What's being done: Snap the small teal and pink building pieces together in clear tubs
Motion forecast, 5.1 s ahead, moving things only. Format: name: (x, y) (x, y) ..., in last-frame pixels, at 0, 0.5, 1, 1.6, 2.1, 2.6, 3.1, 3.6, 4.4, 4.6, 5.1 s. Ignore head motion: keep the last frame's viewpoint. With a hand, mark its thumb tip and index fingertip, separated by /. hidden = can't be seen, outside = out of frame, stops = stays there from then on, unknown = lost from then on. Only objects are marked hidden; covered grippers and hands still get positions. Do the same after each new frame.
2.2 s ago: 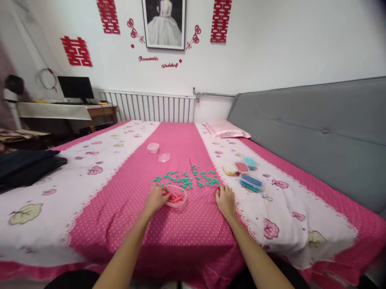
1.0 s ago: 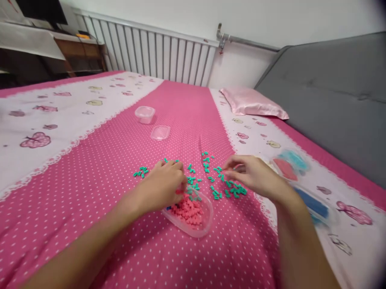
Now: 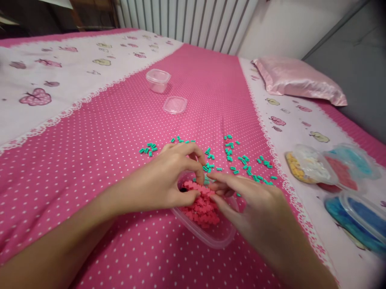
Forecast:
clear tub of pink pieces: (203, 214) (203, 212) (203, 213) (206, 207) (194, 199) (197, 202) (203, 207) (202, 205) (204, 208) (200, 204) (201, 202)
left hand: (194, 188)/(202, 190) (194, 190)/(201, 192) (196, 192)/(204, 195) (192, 191)/(199, 193) (192, 183)/(189, 180) (199, 189)/(190, 186) (202, 193)/(196, 189) (202, 190)/(197, 187) (203, 191)/(197, 189) (202, 187)/(197, 185) (203, 184)/(199, 181)
right hand: (219, 186)/(206, 179) (214, 192)/(206, 188) (211, 195)/(208, 199) (279, 162)/(273, 155) (274, 170)/(269, 167) (263, 182)/(259, 180) (269, 184)/(266, 184) (269, 173)/(261, 172) (241, 175)/(237, 177) (267, 164)/(263, 165) (263, 181)/(262, 182)

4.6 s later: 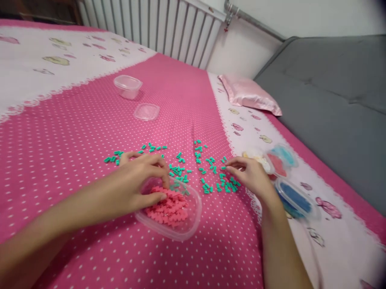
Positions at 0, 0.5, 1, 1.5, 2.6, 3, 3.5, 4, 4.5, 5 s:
clear tub of pink pieces: (170, 209) (171, 207) (171, 212) (172, 212) (171, 215) (171, 217) (172, 217) (172, 210) (173, 211) (172, 215)
left hand: (171, 193)/(167, 191) (172, 190)/(169, 187) (172, 192)/(170, 191) (173, 191)/(170, 190) (170, 200)/(165, 201) (166, 202)/(166, 204) (173, 209)/(176, 203) (170, 202)/(167, 202) (172, 203)/(168, 204) (175, 200)/(175, 198)
right hand: (228, 166)/(226, 167) (227, 180)/(226, 181) (189, 195)/(184, 194) (192, 187)/(183, 181) (182, 197)/(179, 199) (182, 202)/(179, 206) (180, 205)/(179, 206) (221, 162)/(216, 162) (229, 158)/(231, 157) (185, 203)/(182, 207)

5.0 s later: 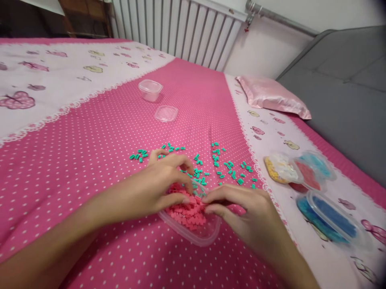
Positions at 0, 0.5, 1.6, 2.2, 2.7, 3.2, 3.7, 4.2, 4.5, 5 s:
clear tub of pink pieces: (191, 214) (193, 216) (191, 212) (188, 210) (186, 217) (182, 218) (183, 217) (182, 217) (182, 218) (180, 212)
left hand: (195, 200)/(194, 198) (198, 205)/(195, 204) (189, 202)/(189, 199) (186, 201)/(184, 199) (187, 194)/(186, 197) (188, 199)/(188, 199) (188, 202)/(187, 202) (185, 204)/(184, 201) (182, 206)/(185, 203) (176, 183)/(178, 177)
right hand: (205, 204)/(203, 207) (201, 207)/(197, 206) (230, 164)/(220, 161) (212, 148)/(211, 148) (208, 195)/(202, 200) (202, 206)/(193, 207) (204, 205)/(196, 210) (204, 203)/(197, 207) (203, 205)/(197, 211) (220, 185)/(214, 187)

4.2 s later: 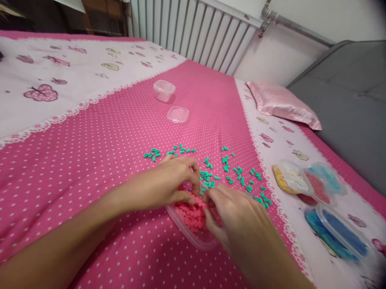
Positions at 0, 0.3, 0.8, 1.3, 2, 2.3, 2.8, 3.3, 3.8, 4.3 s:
clear tub of pink pieces: (195, 218) (195, 218) (194, 212) (179, 237) (177, 222) (177, 222) (177, 222) (185, 233) (185, 255) (184, 249)
clear plastic lid: (178, 114) (178, 114) (178, 114) (178, 114) (174, 112) (181, 111) (178, 199) (193, 222) (190, 250) (187, 243)
left hand: (198, 204)/(197, 202) (195, 206)/(198, 203) (191, 183)/(191, 178) (184, 193)/(175, 197) (182, 129)/(181, 122) (179, 120)/(176, 115) (143, 180)/(154, 164) (132, 208)/(156, 214) (151, 280)/(134, 257) (161, 240)/(138, 259)
right hand: (217, 205)/(209, 209) (216, 207)/(210, 213) (237, 190)/(230, 191) (246, 164)/(242, 165) (241, 156)/(233, 157) (244, 155)/(234, 154) (228, 176)/(213, 153) (219, 254)/(213, 239) (215, 250)/(191, 226) (209, 242)/(185, 223)

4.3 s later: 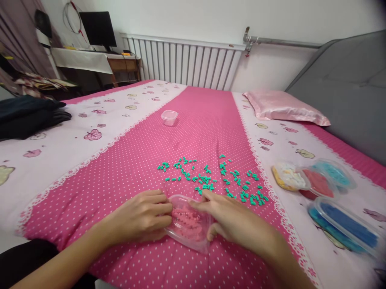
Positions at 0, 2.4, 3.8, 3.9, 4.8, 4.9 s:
clear tub of pink pieces: (187, 226) hidden (300, 173) stops
clear plastic lid: (187, 218) hidden (303, 166) stops
empty clear tub: (169, 120) (169, 120) (199, 175) (199, 174) (195, 178) (194, 178)
clear plastic lid: (169, 115) (169, 115) (199, 170) (198, 170) (194, 175) (193, 174)
left hand: (171, 220)/(158, 230) (162, 178)/(167, 170) (181, 183)/(192, 166) (184, 181)/(193, 160) (186, 183)/(202, 164) (185, 183)/(201, 162)
right hand: (209, 228)/(189, 213) (283, 152)/(288, 138) (205, 185)/(210, 151) (205, 185)/(210, 152) (202, 193)/(205, 156) (200, 194)/(205, 154)

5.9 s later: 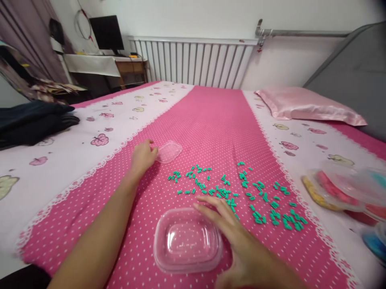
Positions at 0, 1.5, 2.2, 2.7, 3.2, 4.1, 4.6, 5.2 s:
empty clear tub: (188, 240) (189, 247) (189, 247) (189, 247) (189, 247) (189, 247) (189, 247) (173, 251)
small teal building piece: hidden (186, 212) (184, 212) (183, 212) (184, 213) (174, 224) (182, 224) (165, 240)
left hand: (160, 147)/(157, 147) (192, 212)/(192, 209) (178, 188)/(171, 187) (194, 218)/(201, 209) (197, 216)/(204, 209) (183, 226)/(183, 226) (189, 225)/(182, 227) (168, 219)/(162, 220)
right hand: outside/(191, 208) (194, 214)/(202, 220) (197, 225)/(193, 232) (198, 210)/(199, 210) (201, 214)/(202, 213) (214, 188)/(211, 186) (196, 226)/(195, 226) (188, 237)/(182, 243)

